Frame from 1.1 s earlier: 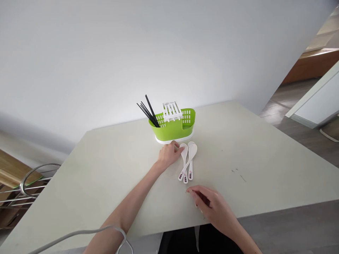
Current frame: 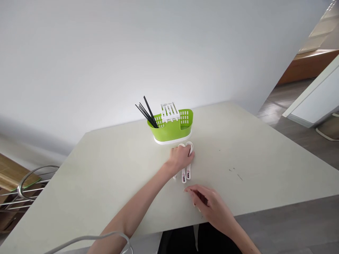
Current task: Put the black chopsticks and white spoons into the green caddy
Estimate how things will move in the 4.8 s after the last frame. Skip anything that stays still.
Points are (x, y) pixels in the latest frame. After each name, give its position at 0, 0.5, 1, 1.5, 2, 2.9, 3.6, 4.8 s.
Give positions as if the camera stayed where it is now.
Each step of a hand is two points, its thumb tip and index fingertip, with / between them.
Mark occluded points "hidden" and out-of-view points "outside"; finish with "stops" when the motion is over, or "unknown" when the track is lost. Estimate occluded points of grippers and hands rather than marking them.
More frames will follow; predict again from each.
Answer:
white soup spoon: (185, 159) (154, 135) (130, 116) (141, 123) (146, 124) stops
white soup spoon: (183, 167) (183, 167) (183, 167) (183, 167) (183, 167) (183, 167) (181, 161) (130, 115)
left hand: (192, 152)/(188, 155) (153, 118)/(152, 126) (120, 108)/(123, 115) (141, 116)/(139, 125) (148, 121)/(144, 128) (152, 129)/(151, 137) (188, 152)/(180, 146) (128, 111)/(125, 120)

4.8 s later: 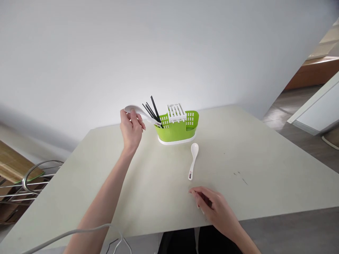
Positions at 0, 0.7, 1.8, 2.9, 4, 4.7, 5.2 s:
white soup spoon: (141, 113) (151, 120) (149, 123) (151, 124) stops
white soup spoon: (193, 159) (193, 159) (193, 159) (193, 159) (170, 135) (159, 120) (161, 126)
left hand: (137, 109)/(134, 118) (152, 122)/(153, 122) (151, 126)/(149, 120) (147, 143)/(147, 142) (148, 146)/(149, 146) stops
right hand: (194, 193)/(188, 196) (194, 193)/(188, 196) (194, 192)/(188, 196) (203, 163)/(204, 165) (177, 121)/(183, 128) (159, 116)/(165, 119) (164, 126)/(167, 128)

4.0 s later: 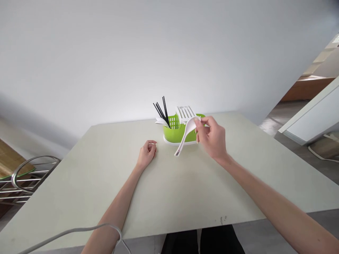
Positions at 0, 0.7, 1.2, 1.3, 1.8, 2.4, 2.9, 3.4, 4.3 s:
green caddy with white rack: (183, 129) (183, 129) (183, 129) (183, 129) (183, 129) (184, 128) (184, 128) (197, 128) (223, 120)
white soup spoon: (185, 134) (171, 120) (170, 126) (170, 127) (219, 117) stops
right hand: (196, 121)/(199, 128) (173, 116)/(178, 119) (176, 125)/(177, 128) (175, 126)/(176, 128) (191, 137)/(191, 137) (191, 145)/(194, 133) (193, 144)/(195, 132) (206, 142)/(210, 130) (226, 133)/(238, 124)

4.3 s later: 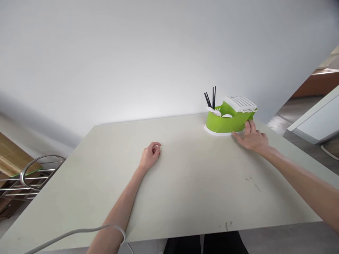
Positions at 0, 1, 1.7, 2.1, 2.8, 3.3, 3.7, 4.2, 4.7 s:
right hand: (233, 132)/(246, 122) (188, 153)/(188, 145) stops

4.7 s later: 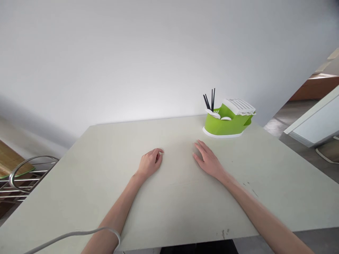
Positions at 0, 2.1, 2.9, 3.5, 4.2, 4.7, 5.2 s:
green caddy with white rack: (228, 121) (227, 122) (207, 133) (189, 146) stops
bunch of black chopsticks: (210, 102) (210, 102) (210, 102) (210, 102) (210, 102) (162, 127) (164, 128)
left hand: (160, 156)/(163, 154) (160, 156)/(163, 154) (160, 156)/(163, 155) (157, 149)/(153, 153) (151, 136)/(155, 139) (170, 111)/(164, 112) (174, 118)/(168, 115)
right hand: (194, 154)/(193, 144) (234, 140)/(234, 139) (211, 153)/(210, 151) (202, 170)/(198, 167) (220, 179)/(216, 172) (222, 178)/(216, 176) (222, 178)/(217, 177)

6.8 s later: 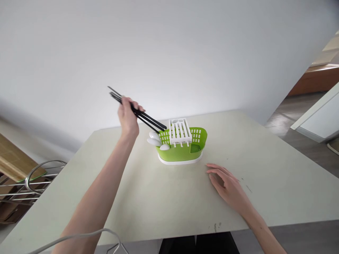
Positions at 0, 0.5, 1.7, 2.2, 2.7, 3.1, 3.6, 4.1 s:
bunch of black chopsticks: (137, 111) (98, 146) (94, 165) (101, 182) (105, 179) (109, 177) stops
left hand: (124, 92)/(132, 104) (92, 129)/(87, 137) (103, 150)/(94, 164) (115, 159)/(114, 168) (115, 162)/(117, 163) (116, 165)/(119, 162) stops

